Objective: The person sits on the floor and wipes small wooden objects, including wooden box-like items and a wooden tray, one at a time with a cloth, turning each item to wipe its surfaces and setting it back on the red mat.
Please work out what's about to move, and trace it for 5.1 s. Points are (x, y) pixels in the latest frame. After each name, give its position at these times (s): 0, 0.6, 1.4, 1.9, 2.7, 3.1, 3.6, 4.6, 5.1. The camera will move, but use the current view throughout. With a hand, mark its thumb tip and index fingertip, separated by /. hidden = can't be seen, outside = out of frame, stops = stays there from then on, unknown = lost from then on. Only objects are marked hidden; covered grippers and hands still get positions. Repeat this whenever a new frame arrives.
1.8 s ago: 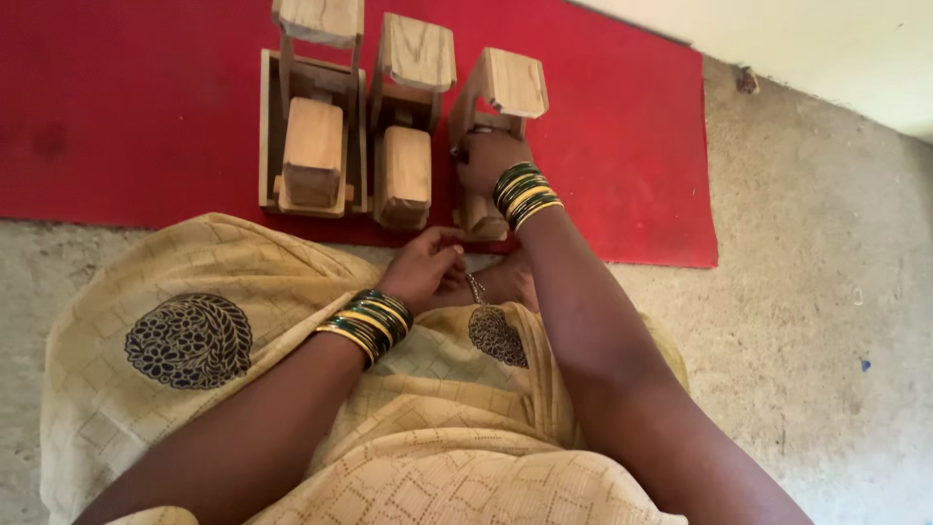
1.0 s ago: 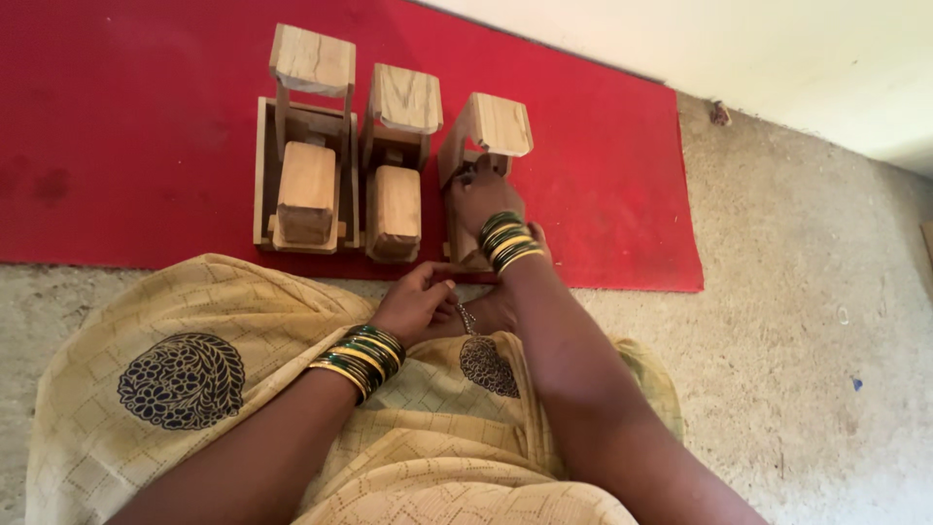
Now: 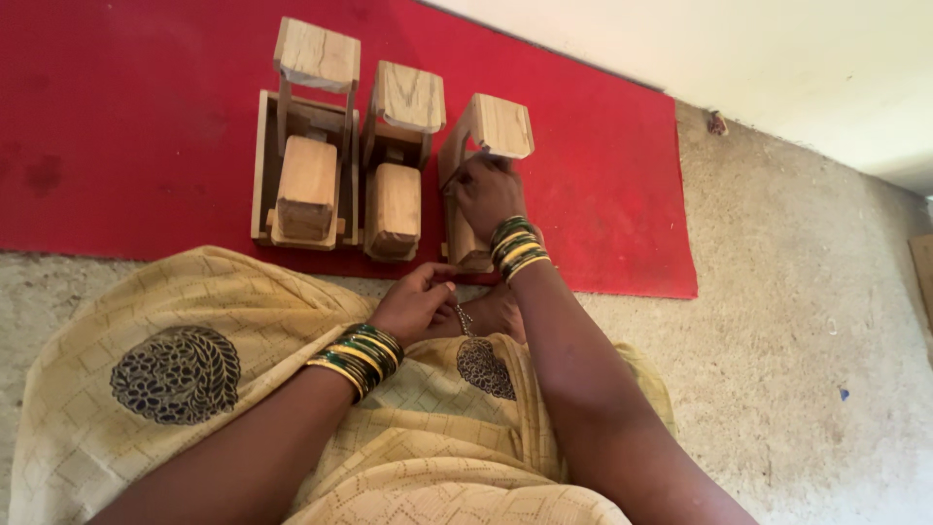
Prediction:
small white cloth: hidden (468, 174) (453, 183) (449, 189) (438, 180) (450, 205) (471, 221) (515, 188) (465, 177)
left hand: (450, 285)/(458, 273) (450, 285)/(457, 273) (460, 290)/(464, 276) (467, 293)/(465, 276) (459, 282)/(466, 270) (461, 288)/(465, 291) (450, 280)/(459, 274) (455, 295)/(465, 288) (448, 294)/(457, 285)
right hand: (457, 184)/(463, 175) (463, 183)/(478, 184) (453, 178)/(468, 184) (462, 185)/(467, 185) (448, 200)/(446, 191) (456, 241)/(457, 232) (493, 250)/(492, 236) (515, 197)/(532, 171) (463, 188)/(475, 148)

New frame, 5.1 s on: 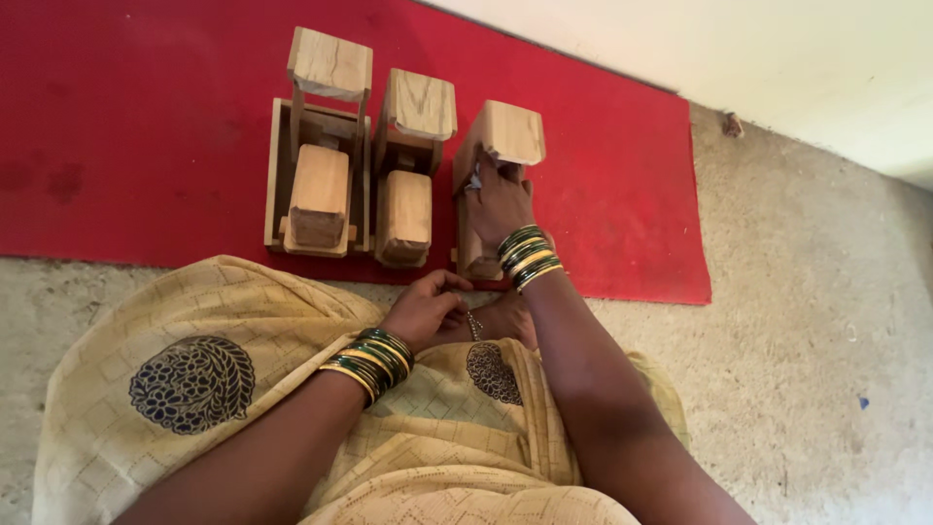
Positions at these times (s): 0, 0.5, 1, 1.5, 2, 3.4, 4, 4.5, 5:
small wooden toy tractor: (496, 178) (496, 178) (496, 178) (496, 178) (496, 178) (496, 178) (537, 210) (491, 251) (465, 229)
small white cloth: (475, 181) (481, 179) (487, 178) (492, 177) (519, 191) (523, 251) (551, 253) (560, 282) (504, 281)
left hand: (458, 298)/(467, 289) (466, 299)/(475, 293) (466, 299)/(476, 293) (469, 299)/(479, 291) (469, 297)/(479, 289) (494, 328)/(508, 333) (449, 248)/(430, 234) (437, 262)/(467, 273) (422, 245)/(468, 254)
right hand: (473, 192)/(486, 152) (475, 179)/(495, 155) (473, 175)/(485, 167) (499, 191)/(498, 179) (521, 193)/(528, 175) (477, 300)/(482, 287) (520, 246)/(547, 212) (557, 298)/(568, 264) (509, 285)/(511, 275)

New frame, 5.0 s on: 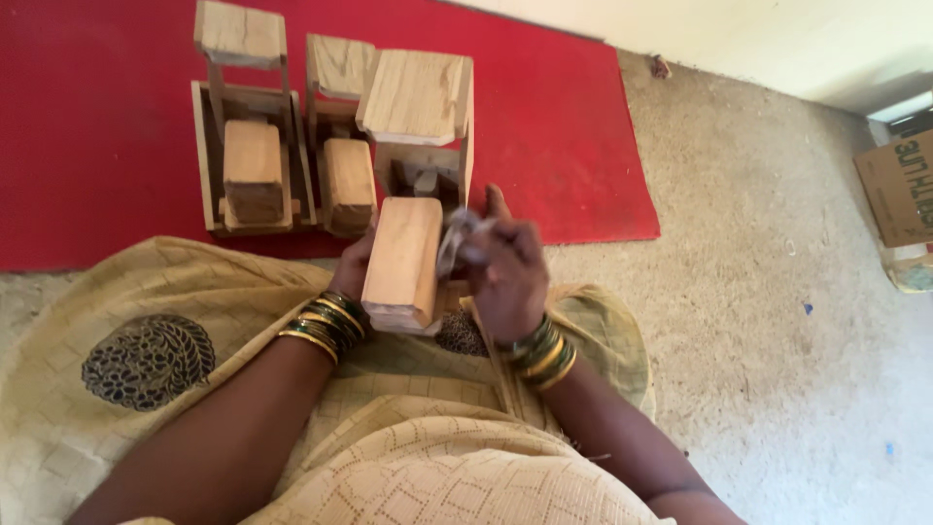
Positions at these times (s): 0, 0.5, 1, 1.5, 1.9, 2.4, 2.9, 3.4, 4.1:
small wooden toy tractor: (413, 190) (450, 210) (458, 228) (463, 232) (456, 227) (433, 201) (427, 206) (437, 215) (469, 231)
small white cloth: (461, 238) (473, 220) (452, 212) (459, 230) (462, 226) (470, 239) (516, 199) (544, 195) (530, 207)
left hand: (379, 220)/(427, 223) (404, 238)/(434, 244) (422, 248)/(441, 251) (424, 248)/(449, 250) (414, 245)/(437, 250) (391, 226)/(429, 231) (390, 238)/(434, 247) (407, 245)/(414, 233) (446, 297)/(435, 204)
right hand: (467, 241)/(467, 230) (464, 264)/(473, 205) (430, 258)/(438, 230) (490, 238)/(489, 228) (483, 240)/(493, 209) (497, 242)/(488, 234) (537, 190)/(540, 167) (539, 188)/(532, 172) (520, 210)/(513, 196)

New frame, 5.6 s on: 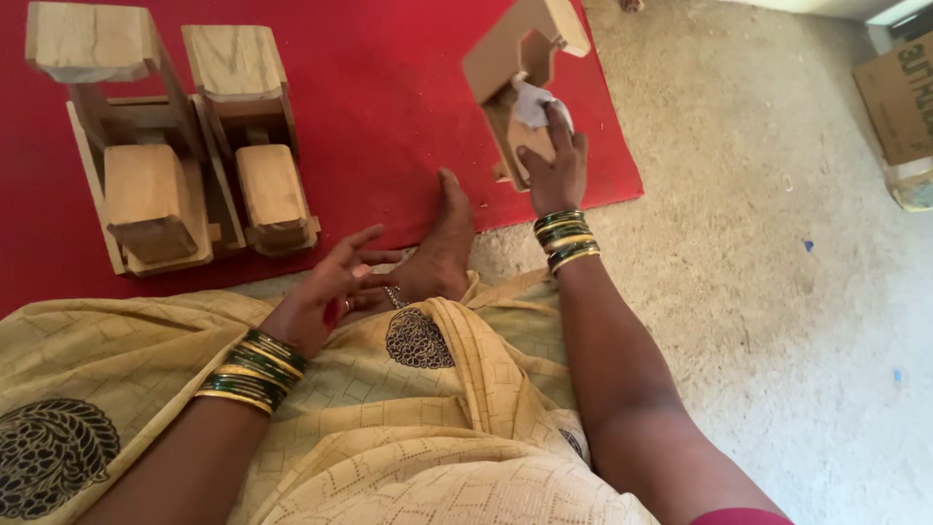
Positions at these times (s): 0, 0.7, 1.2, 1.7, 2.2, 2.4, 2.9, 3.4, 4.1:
small wooden toy tractor: (522, 88) (524, 117) stops
small white cloth: (536, 106) (528, 149) (465, 179) (467, 254) (454, 263) hidden hidden hidden hidden
left hand: (365, 268)/(381, 228) (337, 248)/(350, 212) (326, 234)/(328, 202) (401, 250)/(367, 206) (358, 275)/(331, 206) (342, 253)/(337, 202) (324, 236)/(309, 207) (279, 258)/(262, 209) (286, 247)/(272, 211)
right hand: (522, 157)/(552, 109) (547, 133)/(550, 130) (512, 152)/(498, 158) (482, 242)/(490, 211) (457, 264)/(450, 249) (447, 273)/(435, 264) (427, 267)/(421, 260) (345, 322)/(345, 302) (309, 350)/(301, 336)

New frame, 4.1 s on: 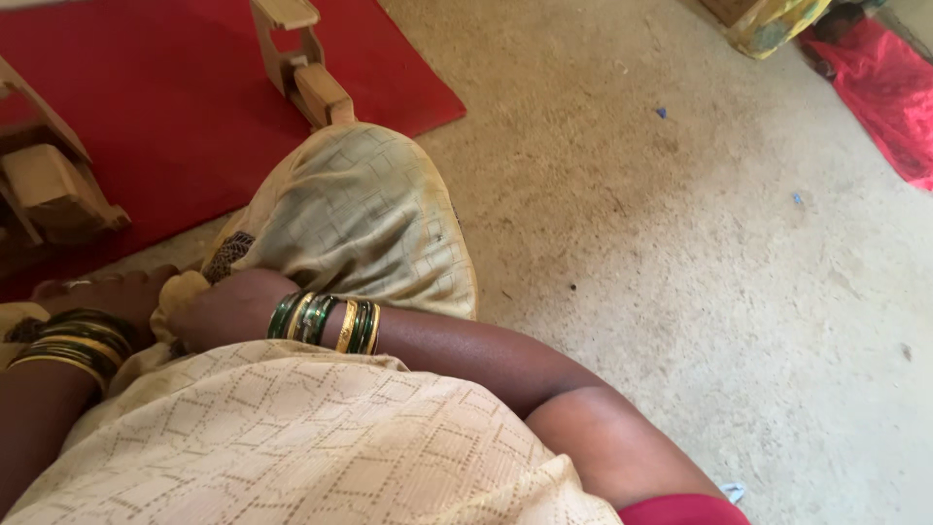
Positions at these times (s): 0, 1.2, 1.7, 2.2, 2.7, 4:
small wooden toy tractor: (41, 160) (41, 160) (41, 160) (60, 163) (144, 137) (179, 142)
left hand: (173, 272)/(156, 248) (377, 222)/(376, 180) (189, 283)/(135, 263) (205, 241)/(99, 208) (255, 218)/(176, 182) (252, 258)/(223, 234)
right hand: (199, 341)/(194, 336) (221, 374)/(219, 358) (254, 302)/(251, 295) (298, 315)/(297, 320) (289, 305)/(272, 303) (264, 187)/(263, 184)

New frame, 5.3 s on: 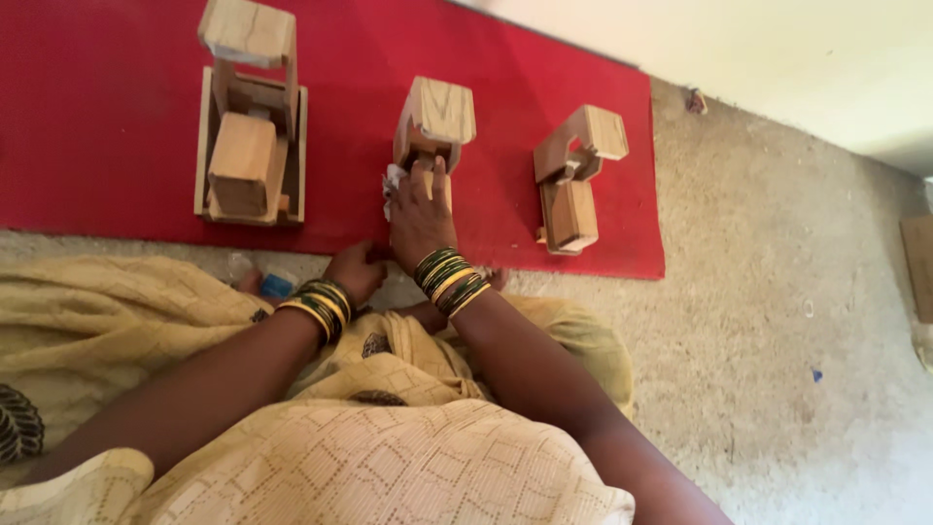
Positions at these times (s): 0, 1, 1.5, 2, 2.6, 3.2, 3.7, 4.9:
small white cloth: (394, 188) (422, 155) (415, 161) (414, 164) (421, 166) (430, 170) (466, 152) (408, 181)
left hand: (388, 261)/(392, 249) (399, 284)/(399, 276) (392, 285)/(391, 277) stops
right hand: (386, 224)/(393, 184) (409, 181)/(412, 166) (408, 176)/(421, 163) (412, 176)/(420, 164) (415, 174)/(438, 163) (439, 169)/(443, 153) (462, 155)/(469, 148) (397, 183)/(403, 174)

